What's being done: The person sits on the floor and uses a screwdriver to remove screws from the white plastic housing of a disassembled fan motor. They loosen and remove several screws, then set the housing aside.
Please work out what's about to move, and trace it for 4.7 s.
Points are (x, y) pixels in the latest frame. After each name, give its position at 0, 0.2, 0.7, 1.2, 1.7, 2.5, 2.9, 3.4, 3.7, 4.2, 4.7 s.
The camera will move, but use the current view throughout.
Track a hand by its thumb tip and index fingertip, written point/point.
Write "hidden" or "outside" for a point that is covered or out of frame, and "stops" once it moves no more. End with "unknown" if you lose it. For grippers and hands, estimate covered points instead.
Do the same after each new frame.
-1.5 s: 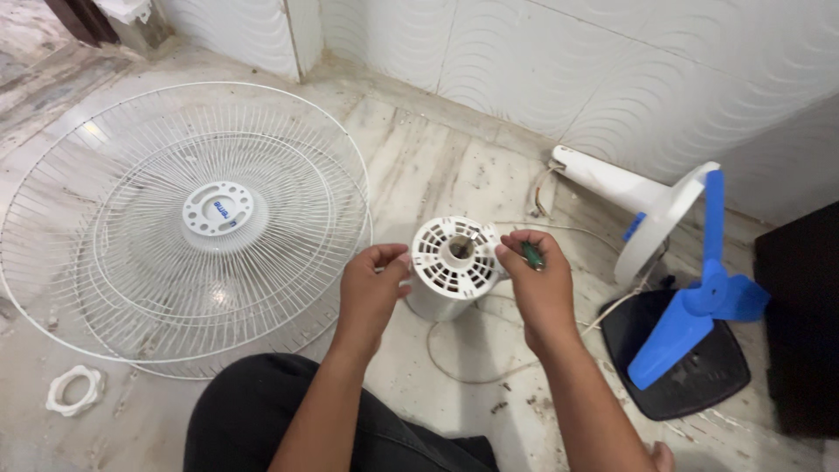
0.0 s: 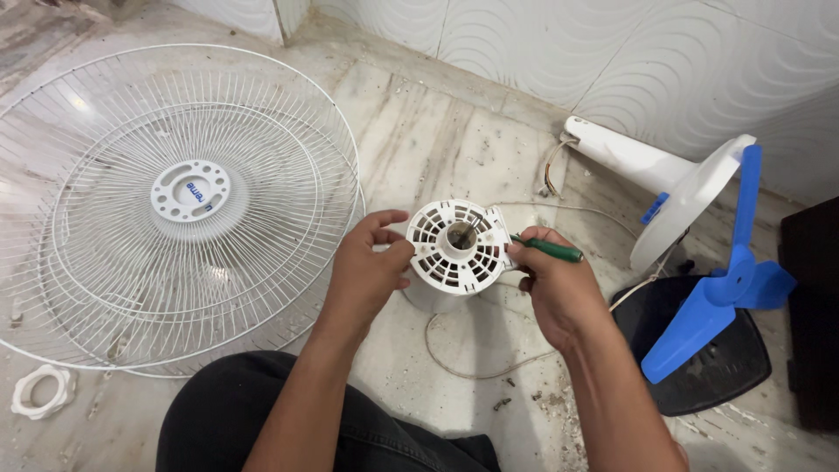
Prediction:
white fan motor housing: (458, 252) (454, 253) (459, 248) (486, 254) (495, 240) (482, 279) (483, 291) (476, 302) (481, 299) (474, 276) (496, 258)
green-handled screwdriver: (551, 248) (537, 242) (550, 256) (565, 275) (608, 273) (592, 333) (627, 336) (639, 354) (634, 345) (603, 331) (567, 276)
left hand: (407, 249)/(407, 220) (410, 245)/(420, 215) (425, 244)/(416, 197) (492, 221)/(480, 228) (488, 203)/(486, 215) (427, 195)/(445, 220) (432, 197)/(452, 223) (424, 197)/(445, 220) (433, 198)/(450, 224) (443, 204)/(458, 224) (492, 239)/(491, 231)
right hand: (512, 248)/(521, 242) (501, 252)/(512, 238) (508, 251)/(525, 246) (524, 262)/(536, 265) (568, 261)/(587, 249) (552, 318)/(570, 306) (579, 315)/(603, 304) (572, 315)/(610, 317) (576, 304)/(605, 310) (564, 297)/(596, 300) (521, 268)/(548, 262)

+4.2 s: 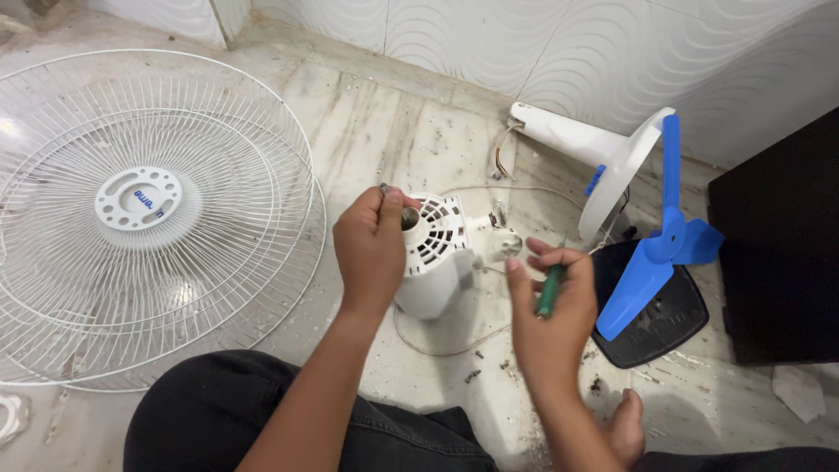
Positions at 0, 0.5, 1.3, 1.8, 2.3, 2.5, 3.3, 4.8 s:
white fan motor housing: (431, 254) (451, 236) (435, 254) (430, 260) (440, 265) (441, 266) (468, 270) (440, 35)
green-handled screwdriver: (549, 290) (517, 247) (510, 201) (501, 182) (498, 181) (501, 185) (532, 248) (478, 134)
left hand: (395, 190)/(413, 208) (444, 218)/(443, 211) (404, 233)/(395, 234) (420, 206)/(405, 220) (420, 214)/(399, 222) (422, 213)/(412, 220) (451, 225)/(450, 221) outside/(427, 1)
right hand: (514, 264)/(541, 263) (476, 245)/(499, 237) (476, 230)/(490, 208) (463, 213)/(483, 192) (464, 217)/(481, 193) (463, 216)/(483, 193) (495, 251)/(508, 248) (468, 140)/(469, 116)

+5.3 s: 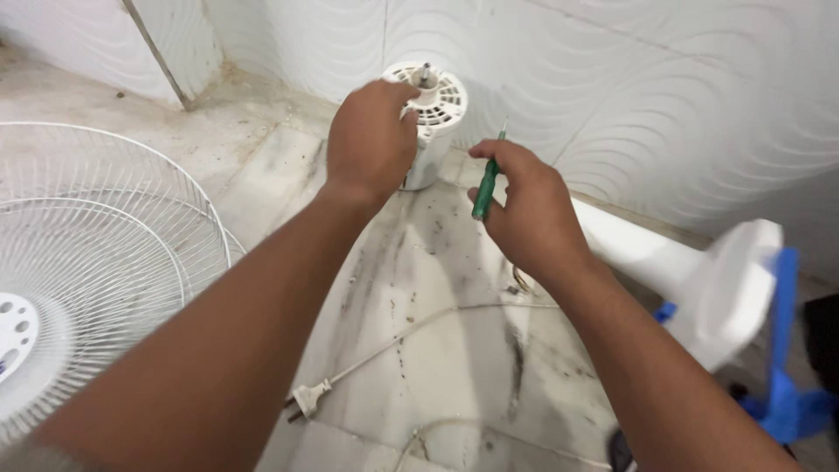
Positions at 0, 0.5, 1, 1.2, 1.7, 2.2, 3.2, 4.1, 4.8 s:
white fan motor housing: (433, 121) (406, 110) stops
green-handled screwdriver: (486, 185) (571, 335) outside outside outside outside outside outside outside
left hand: (418, 106)/(419, 84) (419, 364)/(400, 320) unknown
right hand: (473, 199)/(481, 158) (567, 338)/(548, 274) (566, 463)/(568, 417) (557, 469)/(566, 422) outside/(557, 456) outside outside outside outside

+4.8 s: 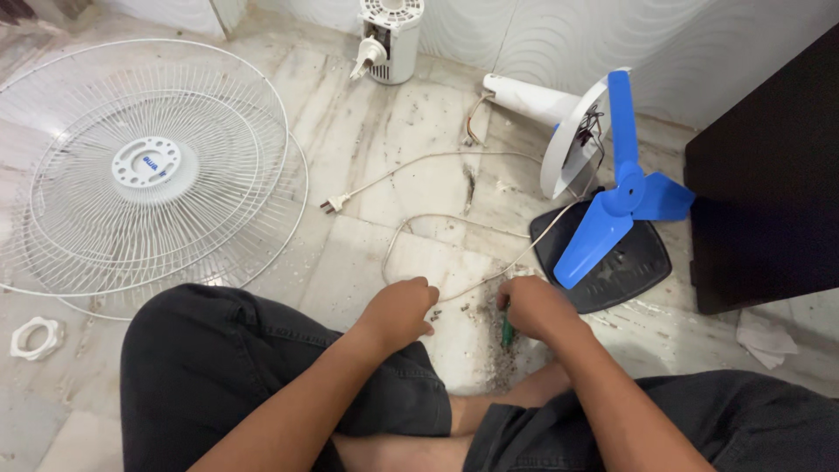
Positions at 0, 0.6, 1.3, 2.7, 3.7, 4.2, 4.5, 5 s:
green-handled screwdriver: (507, 328) (498, 286) stops
left hand: (428, 331)/(426, 309) (430, 313)/(432, 315) (435, 311)/(440, 309) (437, 316)/(440, 314) (439, 306)/(435, 300) (415, 304)/(421, 297) (426, 307)/(430, 309) (430, 298)/(428, 299)
right hand: (520, 307)/(501, 304) (468, 313)/(466, 312) (452, 316)/(445, 311) (448, 314)/(451, 311) (455, 330)/(455, 327) (440, 322)/(443, 308) (440, 319)/(442, 313) (438, 339)/(444, 333)

